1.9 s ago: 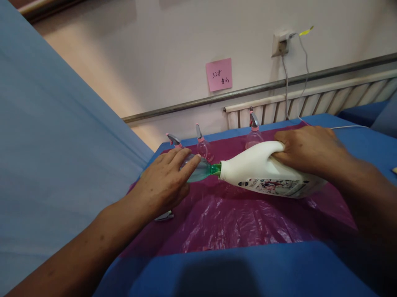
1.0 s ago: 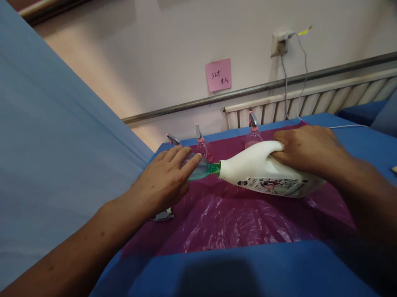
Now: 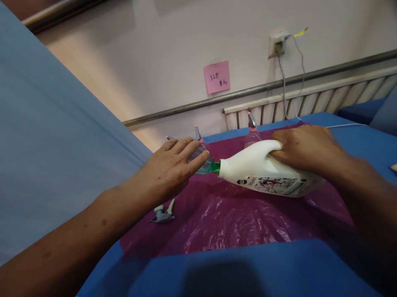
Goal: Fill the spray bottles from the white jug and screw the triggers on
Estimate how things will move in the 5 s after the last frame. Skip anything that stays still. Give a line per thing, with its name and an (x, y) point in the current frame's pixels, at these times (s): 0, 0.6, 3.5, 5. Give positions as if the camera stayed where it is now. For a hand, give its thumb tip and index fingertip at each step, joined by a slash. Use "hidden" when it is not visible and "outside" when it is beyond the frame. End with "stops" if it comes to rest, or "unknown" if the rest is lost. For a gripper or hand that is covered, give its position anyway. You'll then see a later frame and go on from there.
white detergent jug: (272, 171) (275, 170) (313, 163) (313, 163)
teal spray bottle: (198, 161) (202, 151) (224, 193) (228, 187)
grey and green spray trigger: (163, 214) (163, 214) (159, 176) (238, 157)
left hand: (184, 165)/(207, 156) (193, 158)/(216, 155) (232, 188)/(223, 175) (233, 198)/(224, 171)
right hand: (273, 151)/(277, 152) (274, 149)/(278, 150) (161, 180)/(155, 179) (227, 170)/(229, 166)

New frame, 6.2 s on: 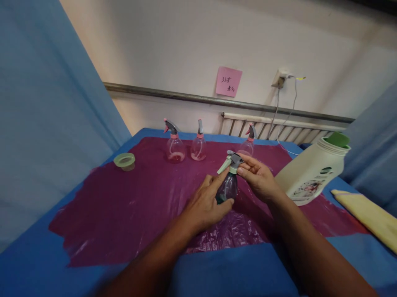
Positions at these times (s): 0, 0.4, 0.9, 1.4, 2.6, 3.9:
teal spray bottle: (227, 189) (227, 189) (227, 188) (220, 177) (220, 151) (220, 151)
grey and green spray trigger: (233, 161) (232, 158) (235, 158) (231, 148) (224, 132) (224, 132)
pink spray bottle: (246, 149) (246, 149) (246, 149) (246, 149) (244, 154) (222, 190)
grey and pink spray trigger: (251, 133) (251, 133) (251, 133) (251, 133) (249, 134) (231, 165)
left hand: (231, 201)/(228, 167) (229, 201)/(227, 167) (229, 202)/(226, 166) (224, 191)/(211, 160) (223, 193)/(223, 192) (228, 197)/(224, 181)
right hand: (237, 170)/(235, 155) (229, 172)/(233, 157) (233, 171)/(233, 157) (226, 157)/(228, 151) (246, 132)/(251, 129) (221, 179)/(229, 170)

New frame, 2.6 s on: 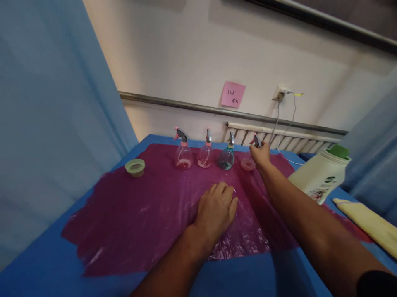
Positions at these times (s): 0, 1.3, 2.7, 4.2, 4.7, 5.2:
pink spray bottle: (249, 161) (235, 195) (234, 196) hidden (234, 190) hidden
grey and pink spray trigger: (256, 142) (243, 171) (243, 180) (196, 196) (144, 227) (179, 208)
left hand: (234, 199)/(234, 198) (239, 203)/(235, 187) (243, 206)/(236, 179) unknown
right hand: (252, 140)/(257, 138) (235, 184)/(241, 175) (239, 187)/(240, 163) (203, 189)/(191, 183) (143, 223)/(135, 226) (277, 191)/(277, 175)

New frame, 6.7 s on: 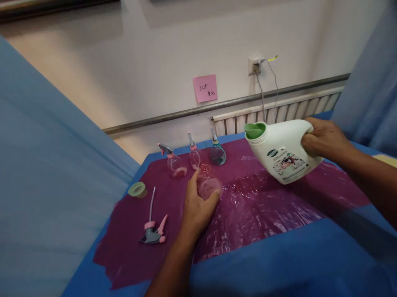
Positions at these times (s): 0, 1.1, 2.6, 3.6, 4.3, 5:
white detergent jug: (285, 152) (268, 165) stops
pink spray bottle: (209, 186) (199, 185) (200, 182) (200, 181) (200, 179) (203, 176)
left hand: (216, 190)/(199, 170) (202, 194)/(195, 169) (194, 197)/(202, 167) (193, 194)/(199, 173) (194, 192)/(201, 173) (193, 189)/(205, 168)
right hand: (302, 138)/(298, 137) (271, 145)/(273, 147) (261, 147)/(264, 148) (257, 147)/(261, 149) stops

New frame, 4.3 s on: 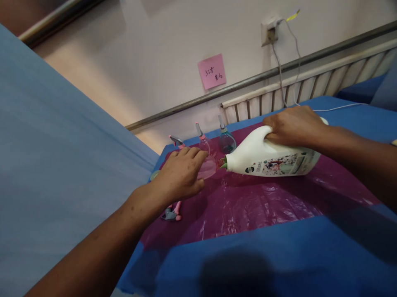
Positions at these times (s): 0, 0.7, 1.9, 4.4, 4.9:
white detergent jug: (273, 153) (273, 153) (277, 152) (300, 148) (300, 148)
pink spray bottle: (205, 167) (207, 165) (214, 156) (234, 171) (234, 174)
grey and pink spray trigger: (171, 214) (171, 214) (171, 214) (171, 214) (177, 220)
left hand: (199, 179)/(206, 162) (199, 176)/(210, 157) (201, 164)/(217, 153) (244, 188)/(231, 170) (239, 188)/(229, 166)

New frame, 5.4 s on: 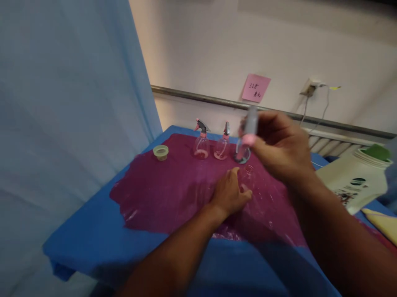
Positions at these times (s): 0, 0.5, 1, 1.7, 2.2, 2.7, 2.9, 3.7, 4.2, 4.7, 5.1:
pink spray bottle: (245, 182) (244, 184) (252, 183) (255, 190) (257, 189) (255, 189) (255, 190) (254, 189) (249, 183) (245, 181) (246, 181)
grey and pink spray trigger: (250, 129) (276, 146) (275, 157) (277, 160) (278, 161) (267, 162) (265, 161) (265, 160) (266, 159) (252, 161) (252, 158)
right hand: (241, 137)/(241, 126) (266, 151)/(271, 144) (268, 162)/(265, 161) (271, 163)/(263, 165) (272, 165)/(263, 165) (264, 170)/(263, 164) (262, 171)/(258, 164) (269, 168)/(261, 156) (261, 170)/(262, 155) (250, 170)/(252, 155) (248, 170)/(254, 156)

